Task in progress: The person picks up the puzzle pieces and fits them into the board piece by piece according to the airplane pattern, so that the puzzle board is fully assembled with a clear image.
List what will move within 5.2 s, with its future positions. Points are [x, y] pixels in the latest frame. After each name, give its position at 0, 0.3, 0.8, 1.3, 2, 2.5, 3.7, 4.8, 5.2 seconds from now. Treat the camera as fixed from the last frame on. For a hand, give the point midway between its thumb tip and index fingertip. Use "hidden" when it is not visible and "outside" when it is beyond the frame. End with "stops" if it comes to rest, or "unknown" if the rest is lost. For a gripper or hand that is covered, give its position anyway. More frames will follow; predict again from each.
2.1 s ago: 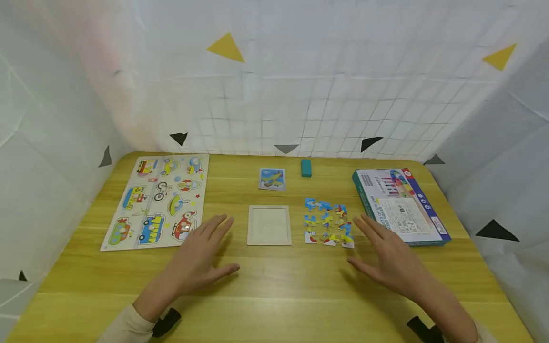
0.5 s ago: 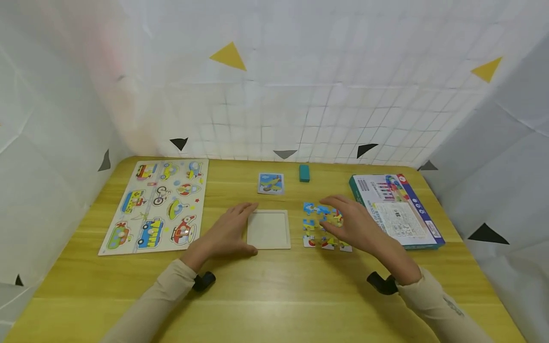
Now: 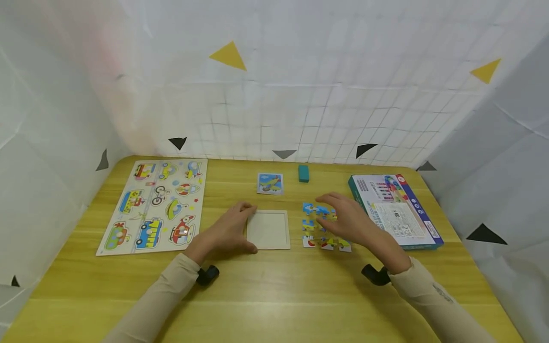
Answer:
blue corner puzzle piece: [308, 208] [308, 208] [308, 208] [308, 206] [296, 202] [289, 205] [267, 215] [256, 215] [256, 214]
right hand: [322, 211] [318, 206] [311, 207] [309, 209] [299, 205] [290, 209] [270, 219] [259, 219] [257, 218]

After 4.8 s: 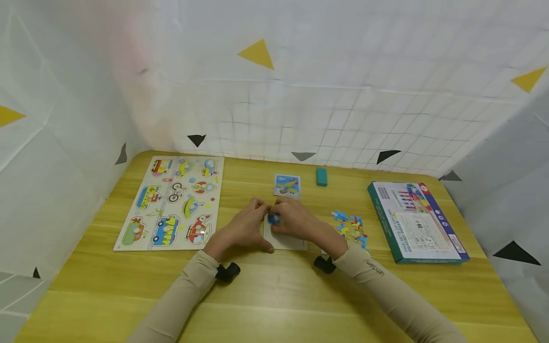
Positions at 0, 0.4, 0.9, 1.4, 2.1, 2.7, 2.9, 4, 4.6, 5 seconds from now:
right hand: [276, 222] [274, 221] [275, 218] [292, 215] [315, 212] [330, 214] [335, 213] [340, 215] [338, 214] [335, 211]

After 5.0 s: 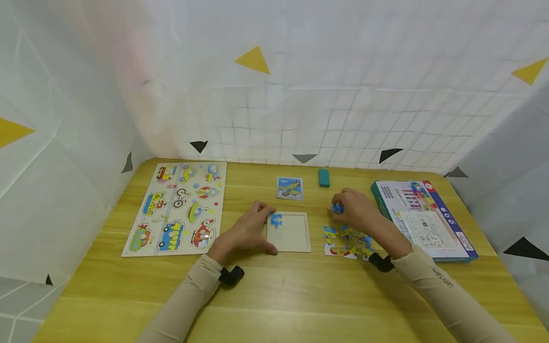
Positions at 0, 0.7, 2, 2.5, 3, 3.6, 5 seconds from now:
blue edge puzzle piece: [338, 208] [322, 212] [296, 218] [290, 219] stops
right hand: [338, 211] [322, 215] [297, 221] [291, 221] [289, 221] [289, 222] [309, 218]

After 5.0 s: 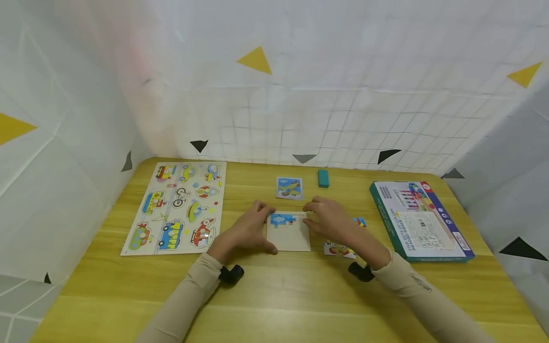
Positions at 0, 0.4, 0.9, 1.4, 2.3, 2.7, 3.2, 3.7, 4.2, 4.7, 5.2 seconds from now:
blue, red and yellow corner puzzle piece: [360, 222] [360, 222] [360, 222] [360, 222] [359, 218] [354, 213] [344, 211] [335, 210] [326, 210] [320, 211] [314, 214]
right hand: [309, 218] [328, 212] [349, 211] [356, 217] [358, 220] [352, 215] [343, 213] [333, 213] [325, 213] [319, 214] [313, 216]

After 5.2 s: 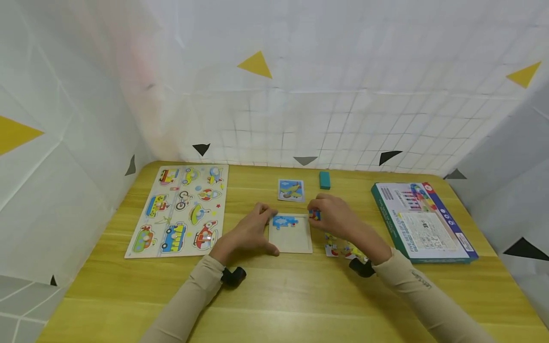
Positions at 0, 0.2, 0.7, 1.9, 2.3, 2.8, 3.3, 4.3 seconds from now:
blue, red and yellow corner puzzle piece: [316, 215] [313, 215] [306, 217] [300, 220] stops
right hand: [314, 217] [312, 217] [306, 220] [299, 224] [299, 224] [299, 225] [304, 218] [334, 232]

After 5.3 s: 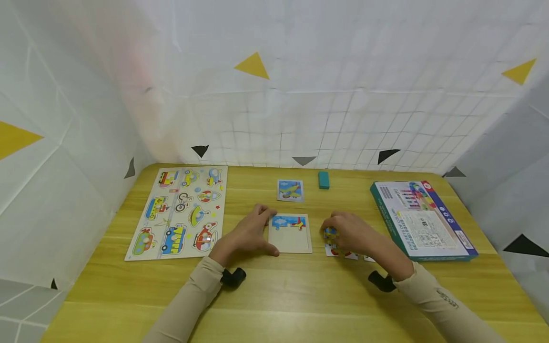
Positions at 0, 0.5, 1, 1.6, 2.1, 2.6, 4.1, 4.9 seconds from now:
blue and yellow edge puzzle piece: [330, 232] [329, 231] [327, 228] [322, 224] [312, 226] [303, 229] [284, 232] [278, 232]
right hand: [335, 237] [333, 236] [329, 233] [324, 229] [314, 230] [306, 231] [289, 235] [283, 237]

